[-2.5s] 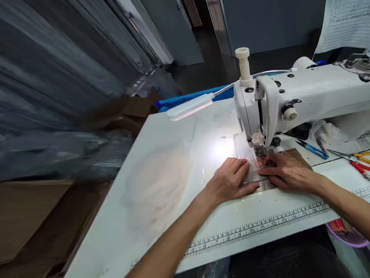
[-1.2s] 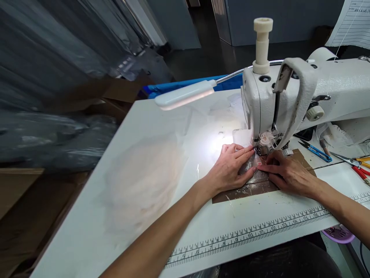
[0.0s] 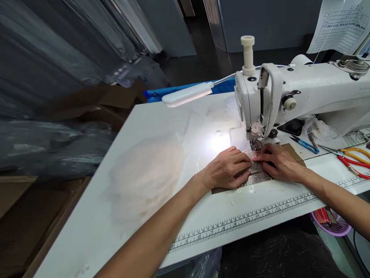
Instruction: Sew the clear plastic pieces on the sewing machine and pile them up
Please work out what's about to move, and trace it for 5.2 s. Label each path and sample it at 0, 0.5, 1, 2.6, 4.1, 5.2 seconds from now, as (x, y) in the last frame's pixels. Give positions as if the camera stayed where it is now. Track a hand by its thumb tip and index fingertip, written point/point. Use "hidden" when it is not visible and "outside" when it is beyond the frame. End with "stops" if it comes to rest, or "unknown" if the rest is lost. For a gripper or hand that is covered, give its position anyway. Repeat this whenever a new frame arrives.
translucent plastic piece: (252, 161) (251, 160) (250, 158) (244, 152) (241, 138) (231, 99)
left hand: (250, 170)/(250, 170) (250, 174)/(251, 169) (248, 173)/(251, 167) (251, 166)/(245, 155) (251, 165)/(250, 144) (209, 105)/(220, 102)
right hand: (262, 162)/(252, 161) (261, 162)/(252, 160) (260, 163)/(251, 158) (265, 141)/(267, 150) (268, 148)/(268, 152) (267, 150)/(264, 152)

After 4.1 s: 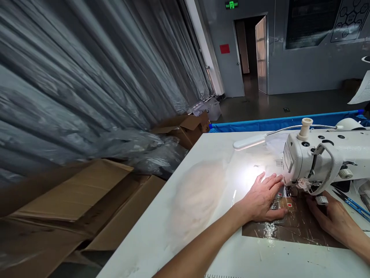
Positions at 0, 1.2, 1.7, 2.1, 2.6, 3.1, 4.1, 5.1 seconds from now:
translucent plastic piece: (277, 178) (271, 138) (270, 128) (270, 128) (270, 128) hidden hidden hidden
translucent plastic piece: hidden hidden hidden hidden (222, 158) (239, 209) (263, 221) (273, 236)
left hand: (287, 213)/(287, 187) (254, 142)/(262, 141) unknown
right hand: (309, 198)/(308, 203) (307, 200)/(302, 199) (307, 197)/(297, 195) (307, 198)/(298, 193) (307, 199)/(299, 196) (306, 210)/(293, 203) (296, 236)/(285, 219) (301, 226)/(288, 220)

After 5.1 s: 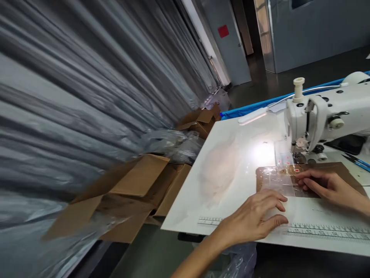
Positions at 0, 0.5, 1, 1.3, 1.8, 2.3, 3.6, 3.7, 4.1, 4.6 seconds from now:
translucent plastic piece: (280, 193) (283, 182) (288, 180) (286, 169) (289, 168) (292, 171) stops
left hand: (283, 212)/(283, 209) (271, 175)/(269, 179) (282, 171)/(281, 170) (283, 148)/(280, 154) (284, 157)/(288, 159) (292, 175)/(291, 162) (291, 175)/(295, 180) stops
right hand: (302, 181)/(293, 181) (302, 175)/(296, 177) (300, 182)/(292, 175) (299, 178)/(295, 173) (301, 180)/(302, 179) (300, 175)/(299, 172) (300, 174)/(292, 171) (301, 174)/(292, 169) (303, 174)/(292, 170) (306, 170)/(294, 165)

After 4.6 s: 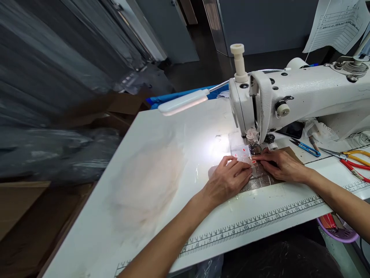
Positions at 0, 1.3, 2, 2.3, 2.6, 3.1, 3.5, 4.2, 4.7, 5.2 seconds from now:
left hand: (249, 171)/(251, 173) (246, 166)/(250, 161) (249, 165)/(250, 155) (249, 163)/(249, 152) (248, 163)/(250, 153) (248, 163)/(250, 153) (250, 162)/(251, 153) (250, 163)/(252, 153) (249, 162)/(248, 156) (250, 174)/(251, 174)
right hand: (261, 162)/(250, 158) (262, 173)/(252, 173) (260, 170)/(252, 168) (260, 168)/(252, 166) (261, 169)/(250, 164) (260, 169)/(251, 166) (260, 169)/(252, 165) (260, 167)/(251, 165) stops

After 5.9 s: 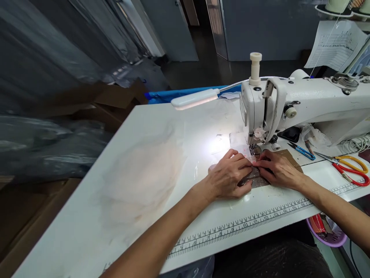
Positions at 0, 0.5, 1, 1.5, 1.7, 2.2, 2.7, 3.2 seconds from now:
translucent plastic piece: (250, 165) (249, 163) (246, 161) (246, 158) (244, 157) (243, 156) (240, 147) (239, 142)
left hand: (251, 179)/(251, 176) (251, 177)/(251, 173) (250, 174)/(252, 164) (251, 169)/(250, 161) (251, 169)/(250, 157) (251, 169)/(249, 154) (253, 169)/(250, 149) (255, 169)/(249, 145)
right hand: (259, 167)/(251, 165) (258, 166)/(249, 162) (258, 165)/(251, 160) (256, 163)/(250, 159) (259, 158)/(256, 159) (267, 147)/(263, 141) (266, 148)/(269, 144) (269, 147)/(269, 143)

